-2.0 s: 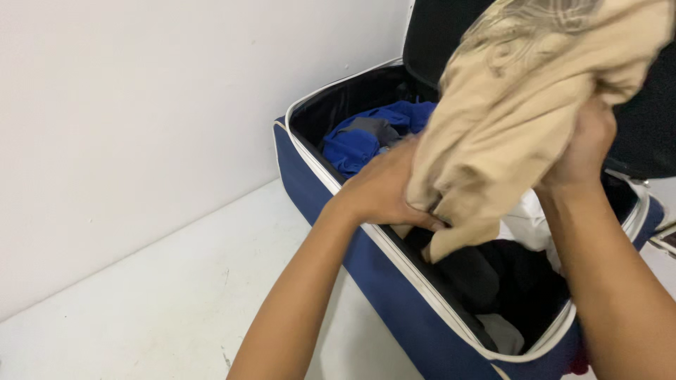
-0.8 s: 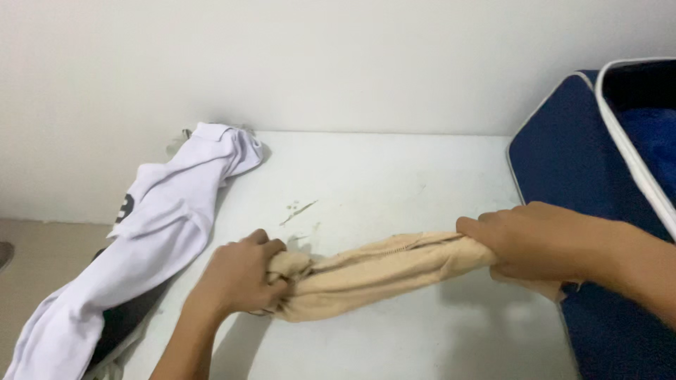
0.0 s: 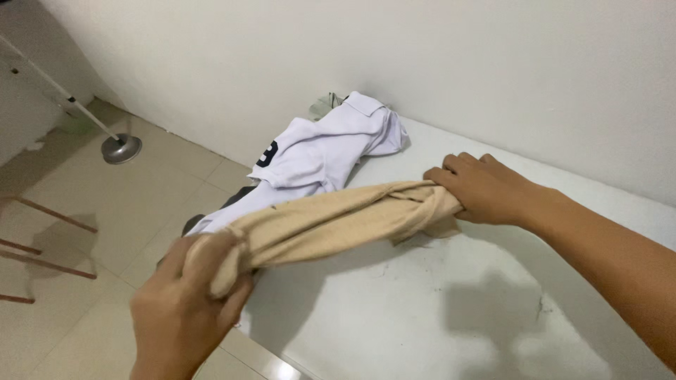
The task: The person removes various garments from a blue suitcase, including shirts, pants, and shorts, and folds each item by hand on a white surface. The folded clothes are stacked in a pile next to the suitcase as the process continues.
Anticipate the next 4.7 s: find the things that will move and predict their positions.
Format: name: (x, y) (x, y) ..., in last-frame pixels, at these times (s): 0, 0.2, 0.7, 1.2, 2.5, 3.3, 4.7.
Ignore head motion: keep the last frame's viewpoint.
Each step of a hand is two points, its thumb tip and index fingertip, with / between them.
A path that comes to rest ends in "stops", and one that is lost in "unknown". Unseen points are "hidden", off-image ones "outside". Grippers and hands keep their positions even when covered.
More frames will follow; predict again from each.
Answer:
beige t-shirt: (333, 224) (272, 179) (269, 186) (284, 182) (296, 176) (346, 171) hidden
left hand: (246, 269)/(232, 237) (182, 226)/(158, 204) (255, 260)/(213, 225) (234, 244)/(215, 240) (238, 248)/(215, 220) (501, 233)/(489, 203) outside
right hand: (457, 215)/(428, 182) (407, 160)/(375, 135) (353, 164)/(349, 125) (318, 167)/(316, 143) (378, 178)/(354, 154) outside/(667, 269) outside

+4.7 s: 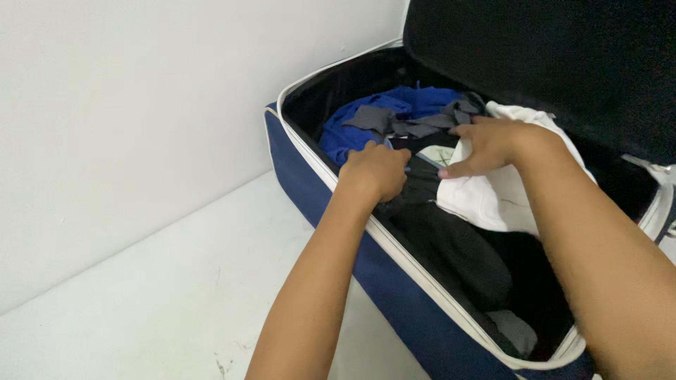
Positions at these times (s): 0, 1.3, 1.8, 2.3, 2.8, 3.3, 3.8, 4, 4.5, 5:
black t-shirt with picture print: (433, 160) (516, 93) (472, 129) (479, 144) (470, 139) (405, 137) (415, 159) (403, 157) (346, 110) (200, 150)
white shirt with Union Jack logo: (496, 190) (615, 98) (411, 121) stops
left hand: (403, 179)/(404, 160) (450, 183)/(419, 136) (388, 148)/(376, 115) (396, 198)/(395, 187) (396, 190)/(398, 177) (363, 125)/(341, 97) (404, 167)/(427, 71) (376, 162)/(380, 133) (262, 35)/(264, 16) outside
right hand: (445, 181)/(457, 127) (575, 31)/(556, 37) (566, 14)/(541, 9) (539, 42)/(517, 42) (566, 30)/(542, 20) (429, 93)/(431, 95) (422, 131)/(394, 126) (418, 164)/(401, 152) (413, 184)/(393, 118) (354, 197)/(344, 166)

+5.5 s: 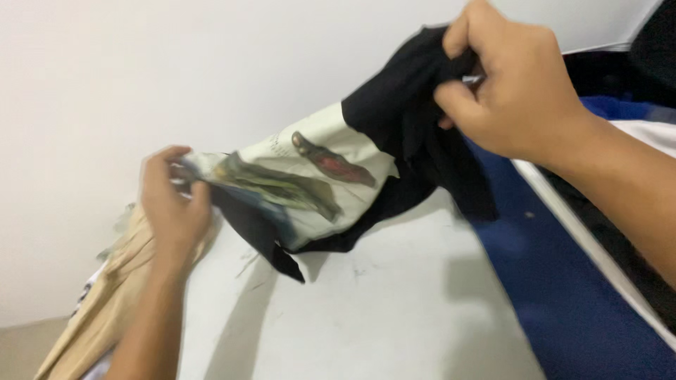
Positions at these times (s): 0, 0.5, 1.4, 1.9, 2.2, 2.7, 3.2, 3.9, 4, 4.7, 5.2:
black t-shirt with picture print: (322, 179) (289, 197) outside (110, 333) (102, 334) (81, 341) (85, 325) (109, 313) stops
left hand: (194, 184)/(186, 152) (351, 279)/(308, 229) outside outside outside outside outside outside outside (315, 256)/(309, 218) (600, 176)/(596, 153)
right hand: (444, 81)/(454, 60) (272, 81)/(263, 61) (152, 131)/(160, 122) (220, 243)/(216, 230) (191, 274)/(148, 249) (165, 231)/(145, 229) (157, 201)/(138, 198) (236, 220)/(196, 205) (244, 218)/(203, 207) (421, 227)/(396, 206) (625, 144)/(645, 98)

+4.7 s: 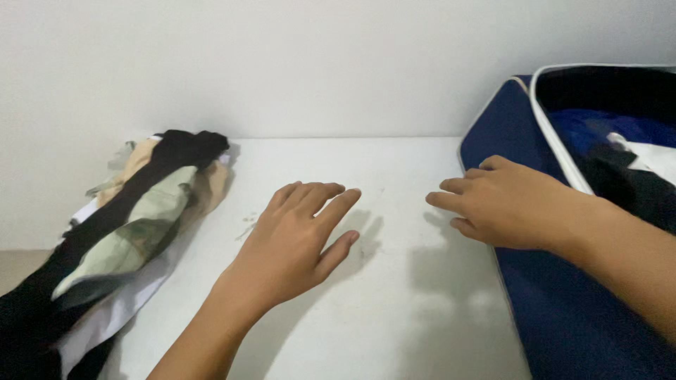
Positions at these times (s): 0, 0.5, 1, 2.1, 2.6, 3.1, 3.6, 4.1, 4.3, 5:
white shirt with Union Jack logo: (653, 158) (653, 158) outside outside outside (503, 98) (335, 105) (331, 244) (322, 243) (29, 225)
left hand: (353, 235)/(354, 193) outside (650, 205)/(635, 163) outside outside (340, 56)/(320, 54) (145, 47)/(109, 34) (280, 293)/(272, 218) (282, 294)/(269, 246) outside
right hand: (460, 226)/(433, 200) outside outside outside outside (675, 104)/outside (520, 89)/(534, 48) (410, 231)/(388, 184) (414, 277)/(366, 212) (237, 144)/(211, 122)

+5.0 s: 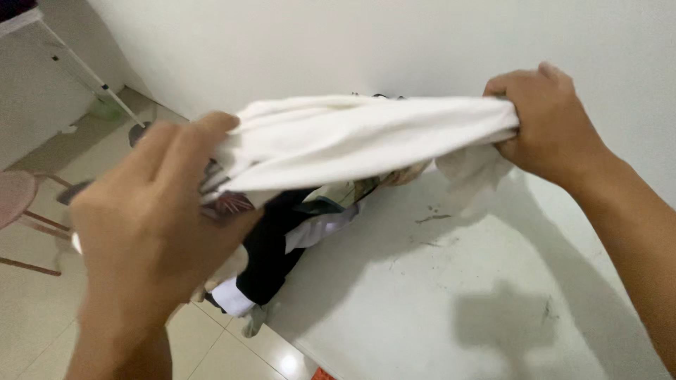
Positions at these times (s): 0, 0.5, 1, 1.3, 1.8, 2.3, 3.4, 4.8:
white shirt with Union Jack logo: (349, 142) (313, 172) (300, 172) (298, 175) (297, 165) (295, 185) (627, 134) hidden
left hand: (265, 180)/(227, 122) (266, 232)/(243, 205) (221, 204)/(223, 173) (193, 185)/(197, 170) (213, 212)/(212, 186) (253, 262)/(226, 221) outside outside
right hand: (494, 131)/(491, 101) (400, 156)/(381, 131) (400, 151)/(382, 104) (382, 172)/(376, 134) (377, 199)/(355, 150) (381, 203)/(360, 156) outside unknown

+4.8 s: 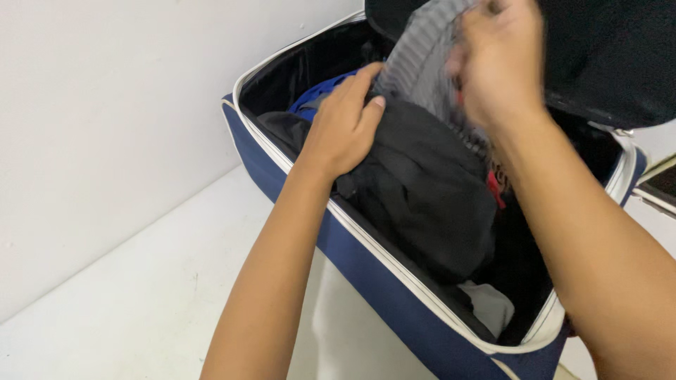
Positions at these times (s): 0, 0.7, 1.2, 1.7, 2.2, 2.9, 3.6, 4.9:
gray striped polo with blue collar: (433, 74) (439, 132) (452, 70) (431, 81) (422, 96) (446, 100) (454, 99) outside
left hand: (390, 109)/(381, 63) (402, 147)/(392, 140) (393, 189)/(372, 184) (400, 154)/(356, 60) (332, 91)/(313, 74) (403, 180)/(399, 67) (404, 151)/(404, 101) unknown
right hand: (466, 11)/(469, 7) (430, 143)/(440, 108) outside/(535, 6) (448, 64)/(456, 17) (438, 110)/(517, 0) (472, 76)/(455, 55) (510, 54)/(487, 39) (49, 220)/(30, 187)

